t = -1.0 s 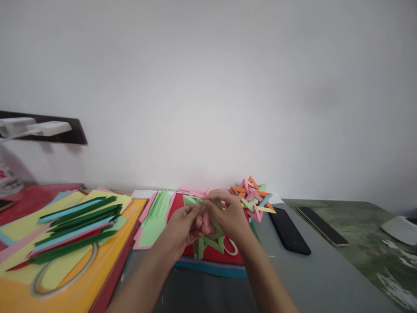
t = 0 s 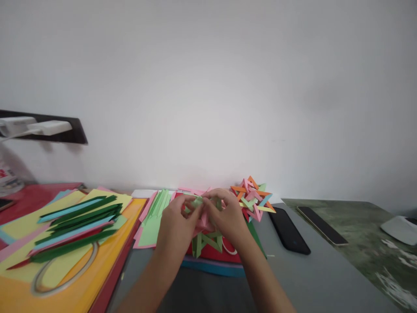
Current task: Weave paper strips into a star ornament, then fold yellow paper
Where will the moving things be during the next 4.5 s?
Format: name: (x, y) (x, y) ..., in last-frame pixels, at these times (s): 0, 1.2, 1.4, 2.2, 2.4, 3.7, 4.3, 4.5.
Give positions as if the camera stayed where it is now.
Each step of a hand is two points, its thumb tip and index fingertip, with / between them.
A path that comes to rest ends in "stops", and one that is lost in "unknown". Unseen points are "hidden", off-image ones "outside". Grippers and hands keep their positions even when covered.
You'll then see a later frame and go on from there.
green and pink woven paper star: (205, 225) (205, 225) (204, 226) (204, 227) (205, 227) (198, 210) (201, 229) (199, 229)
left hand: (203, 204)/(197, 202) (198, 206)/(201, 209) (199, 204)/(202, 208) (201, 203)/(205, 209) (201, 203)/(204, 212) (182, 192)/(178, 188) (199, 202)/(200, 202) (200, 206)/(199, 207)
right hand: (206, 200)/(202, 200) (204, 200)/(201, 203) (206, 200)/(201, 200) (207, 199)/(206, 203) (207, 198)/(205, 201) (222, 189)/(220, 195) (207, 200)/(209, 204) (203, 206)/(204, 206)

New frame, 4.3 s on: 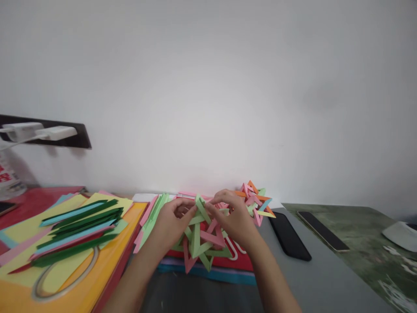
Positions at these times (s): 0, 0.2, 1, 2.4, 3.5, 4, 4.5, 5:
green and pink woven paper star: (202, 233) (201, 234) (205, 234) (207, 235) stops
left hand: (200, 206)/(201, 206) (201, 210)/(200, 211) (208, 208)/(205, 218) (210, 207)/(208, 219) (210, 207)/(209, 219) (214, 210)/(212, 220) stops
right hand: (208, 204)/(210, 208) (204, 210)/(205, 210) (208, 205)/(208, 207) (210, 208)/(211, 210) (211, 208)/(212, 210) (214, 210)/(217, 212) (219, 211)/(214, 210) (216, 206)/(216, 211)

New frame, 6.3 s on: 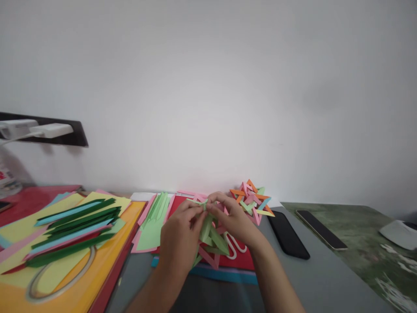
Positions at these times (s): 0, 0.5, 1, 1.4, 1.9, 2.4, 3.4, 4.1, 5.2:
green and pink woven paper star: (208, 234) (206, 232) (204, 228) (200, 225) (203, 224) (198, 226) (199, 224) (200, 225) (195, 230)
left hand: (207, 211)/(210, 213) (204, 210)/(206, 212) (198, 209)/(204, 210) (194, 207)/(199, 207) (200, 206)/(200, 208) (194, 213)/(195, 204) (196, 207)/(200, 198) (199, 209)/(202, 199) (199, 211)/(198, 224)
right hand: (209, 205)/(208, 208) (209, 207)/(206, 209) (207, 203)/(205, 207) (213, 199)/(211, 205) (207, 203)/(205, 199) (198, 208)/(198, 207) (203, 202)/(199, 198) (203, 202)/(201, 199) (202, 206)/(196, 207)

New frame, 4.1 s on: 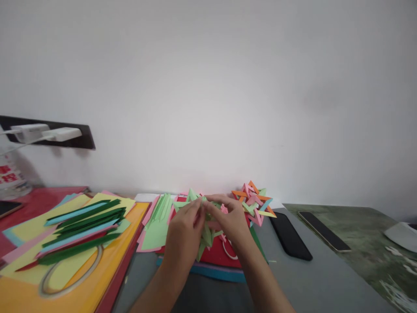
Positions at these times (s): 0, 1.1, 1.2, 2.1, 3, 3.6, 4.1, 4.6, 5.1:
left hand: (203, 210)/(205, 200) (203, 211)/(202, 224) (203, 210)/(201, 219) (205, 207)/(196, 224) (206, 206)/(196, 224) (206, 207)/(202, 218) (207, 207)/(202, 220) (206, 208)/(201, 222) (206, 208)/(200, 224)
right hand: (207, 203)/(204, 200) (205, 207)/(200, 208) (205, 207)/(200, 208) (208, 207)/(203, 205) (207, 207)/(201, 205) (208, 207)/(203, 199) (209, 209)/(205, 201) stops

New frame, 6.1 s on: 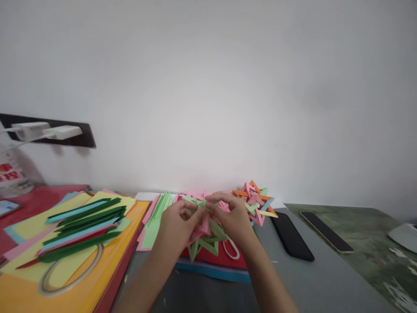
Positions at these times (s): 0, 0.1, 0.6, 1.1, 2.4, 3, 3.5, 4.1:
green and pink woven paper star: (204, 227) (204, 226) (205, 226) (203, 227) (197, 200) (193, 191) (191, 197) (201, 217)
bunch of pink folded strips: (224, 207) (224, 207) (224, 207) (224, 207) (224, 207) (224, 207) (224, 207) (232, 219)
left hand: (206, 208)/(200, 214) (205, 209)/(198, 208) (203, 208)/(203, 214) (201, 207)/(204, 212) (195, 201)/(190, 200) (183, 200)/(180, 192) (173, 191)/(177, 192) unknown
right hand: (209, 205)/(206, 201) (209, 204)/(206, 200) (208, 204)/(204, 201) (207, 204)/(202, 202) (224, 191)/(222, 190) (210, 202)/(212, 202) (211, 206)/(210, 205) (211, 219)/(219, 200)

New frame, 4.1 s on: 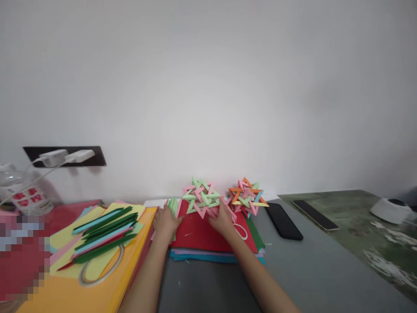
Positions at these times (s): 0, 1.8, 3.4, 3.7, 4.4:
bunch of pink folded strips: (225, 209) (226, 190) (116, 232) (118, 226) (115, 230)
right hand: (212, 215)/(218, 198) (228, 201)/(225, 203) (222, 208)/(217, 199) unknown

